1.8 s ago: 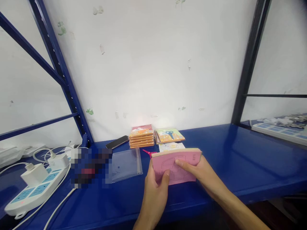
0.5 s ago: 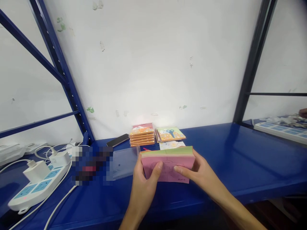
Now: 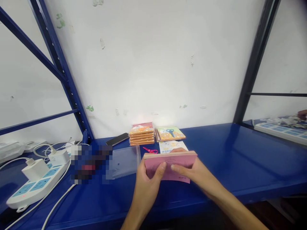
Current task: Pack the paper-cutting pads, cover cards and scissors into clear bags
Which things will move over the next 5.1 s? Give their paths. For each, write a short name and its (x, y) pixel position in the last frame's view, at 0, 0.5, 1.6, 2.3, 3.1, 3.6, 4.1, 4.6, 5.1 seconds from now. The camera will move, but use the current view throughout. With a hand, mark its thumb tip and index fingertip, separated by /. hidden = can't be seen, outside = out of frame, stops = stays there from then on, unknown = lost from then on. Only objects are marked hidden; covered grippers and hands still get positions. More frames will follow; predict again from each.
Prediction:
pink paper-cutting pad: (170, 167) (149, 152) (140, 151) (149, 156) (169, 173) (148, 159) (165, 162) (170, 165) (133, 146)
white rabbit cover card: (173, 147) (173, 147) (192, 163) (197, 161) (185, 160) (173, 159) (178, 164) (179, 169) (146, 146)
left hand: (164, 160)/(161, 156) (147, 152)/(140, 148) (137, 149)/(128, 140) (145, 151)/(139, 145) (160, 160)/(157, 157) (149, 153)/(143, 146) (164, 161)/(151, 154) (173, 165)/(164, 155) (140, 151)/(132, 149)
right hand: (173, 163)/(169, 154) (177, 169)/(171, 149) (190, 177)/(196, 151) (211, 163)/(206, 147) unknown

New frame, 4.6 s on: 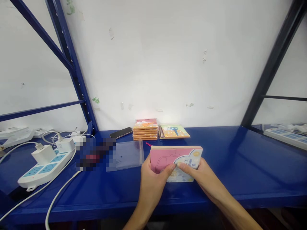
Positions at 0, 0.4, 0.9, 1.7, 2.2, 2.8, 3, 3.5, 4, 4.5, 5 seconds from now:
pink paper-cutting pad: (174, 161) (139, 139) (97, 131) (128, 142) (134, 143) (141, 145) (145, 147) (146, 147) (149, 151) (152, 158) (149, 155)
white rabbit cover card: (186, 166) (155, 140) (121, 129) (149, 142) (153, 144) (158, 146) (159, 149) (160, 149) (162, 155) (163, 168) (161, 165)
clear plastic bag: (127, 155) (127, 155) (127, 159) (189, 164) (202, 188) (196, 192) (198, 196) (193, 196) (195, 197) (199, 194) (200, 199)
left hand: (177, 162)/(168, 151) (145, 144)/(136, 142) (109, 138)/(99, 131) (137, 143)/(128, 131) unknown
right hand: (178, 161)/(173, 157) (181, 130)/(170, 142) (147, 150)/(150, 155) (201, 133)/(198, 139) (186, 149)/(186, 156) (185, 149)/(187, 160) (183, 149)/(184, 159) (181, 150)/(180, 159) (180, 151)/(177, 157) (181, 154)/(179, 164) (180, 153)/(181, 163)

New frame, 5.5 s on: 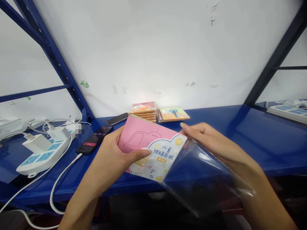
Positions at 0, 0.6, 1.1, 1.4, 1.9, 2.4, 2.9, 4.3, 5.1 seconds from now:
pink paper-cutting pad: (150, 147) (158, 154) (158, 153) (160, 150) (160, 111) (139, 134) (140, 141) (160, 144) (159, 145)
white rabbit cover card: (161, 158) (166, 166) (167, 165) (167, 163) (159, 128) (141, 143) (139, 148) (160, 153) (161, 155)
clear plastic bag: (205, 174) (208, 183) (198, 178) (189, 172) (164, 143) (139, 135) (140, 140) (160, 144) (159, 144)
pink scissors: hidden hidden hidden hidden hidden hidden hidden (183, 121) (162, 141)
left hand: (152, 147)/(144, 136) (160, 154)/(154, 139) (160, 154)/(154, 140) (156, 148)/(149, 133) (154, 132)/(152, 126) (124, 120)/(123, 118) (126, 122)/(125, 124) (150, 132)/(147, 130) (150, 135)/(148, 131)
right hand: (179, 130)/(179, 148) (175, 129)/(179, 154) (186, 159)/(182, 157) (180, 154)/(184, 158) (182, 129)/(174, 118) (172, 130)/(161, 125) (161, 143)/(154, 142) (192, 120)/(188, 109) (177, 133)/(169, 126)

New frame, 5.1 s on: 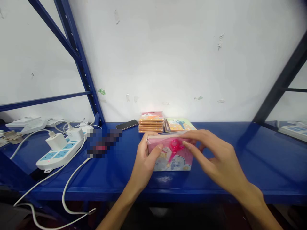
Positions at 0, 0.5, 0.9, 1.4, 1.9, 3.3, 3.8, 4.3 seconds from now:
pink paper-cutting pad: (170, 153) (171, 152) (170, 151) (172, 151) (172, 151) (176, 162) (175, 170) (174, 170)
white rabbit cover card: (172, 163) (172, 163) (172, 161) (174, 161) (174, 161) (177, 174) (176, 179) (174, 181)
clear plastic bag: (170, 153) (171, 152) (170, 151) (171, 151) (171, 151) (175, 162) (174, 171) (175, 171)
pink scissors: (174, 149) (178, 152) (177, 150) (179, 151) (178, 150) (185, 175) (181, 178) (180, 178)
left hand: (163, 143)/(160, 139) (165, 146)/(162, 137) (164, 147)/(161, 133) (165, 147)/(161, 134) (165, 147)/(161, 133) (164, 148)/(160, 144) (161, 155)/(159, 140) (163, 154)/(164, 149)
right hand: (188, 144)/(181, 137) (191, 139)/(192, 131) (185, 158)/(179, 142) (186, 158)/(179, 146) (185, 154)/(179, 146) (187, 140)/(183, 137) (183, 147)/(180, 149) (185, 148)/(179, 149)

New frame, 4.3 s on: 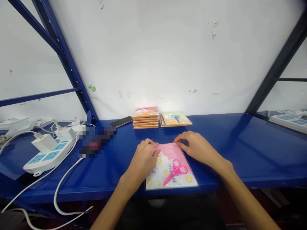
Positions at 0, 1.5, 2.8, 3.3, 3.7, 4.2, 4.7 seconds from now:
pink paper-cutting pad: (170, 165) (170, 165) (170, 165) (178, 130) (184, 104) (171, 115) (172, 113)
white rabbit cover card: (169, 175) (169, 175) (169, 175) (177, 134) (183, 104) (170, 116) (171, 115)
clear plastic bag: (170, 165) (170, 165) (168, 164) (176, 131) (184, 104) (171, 115) (172, 113)
pink scissors: (176, 172) (176, 172) (176, 172) (185, 131) (192, 105) (175, 115) (175, 114)
left hand: (158, 149)/(159, 144) (164, 153)/(167, 152) (147, 150)/(153, 149) (156, 150)/(161, 148) (150, 147)/(156, 149) (151, 149)/(156, 151) (151, 149)/(157, 151)
right hand: (179, 142)/(174, 143) (177, 147)/(166, 149) unknown

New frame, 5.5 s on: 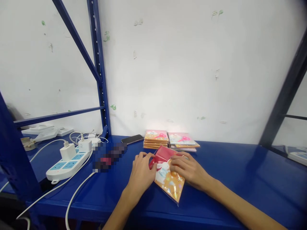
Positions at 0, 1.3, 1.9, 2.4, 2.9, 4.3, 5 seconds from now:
red paper-cutting pad: (168, 171) (160, 155) (155, 155) (163, 157) (155, 159) (152, 161) (151, 161)
orange rabbit cover card: (170, 181) (167, 157) (164, 156) (172, 158) (181, 156) (179, 162) (178, 163)
orange scissors: hidden (169, 151) (165, 151) (182, 146) (193, 143) (186, 162) hidden
clear plastic bag: (168, 174) (188, 156) (227, 169) stops
left hand: (154, 162)/(155, 157) (153, 153)/(153, 153) (146, 151)/(149, 149) (154, 156)/(156, 156) (149, 156)/(146, 153) (147, 171)/(141, 155) (144, 148)/(143, 156)
right hand: (175, 167)/(170, 169) (189, 142)/(188, 149) (228, 146)/(225, 149) (175, 152)/(174, 155) (183, 147)/(182, 155) (181, 168)/(180, 156) (162, 143)/(157, 141)

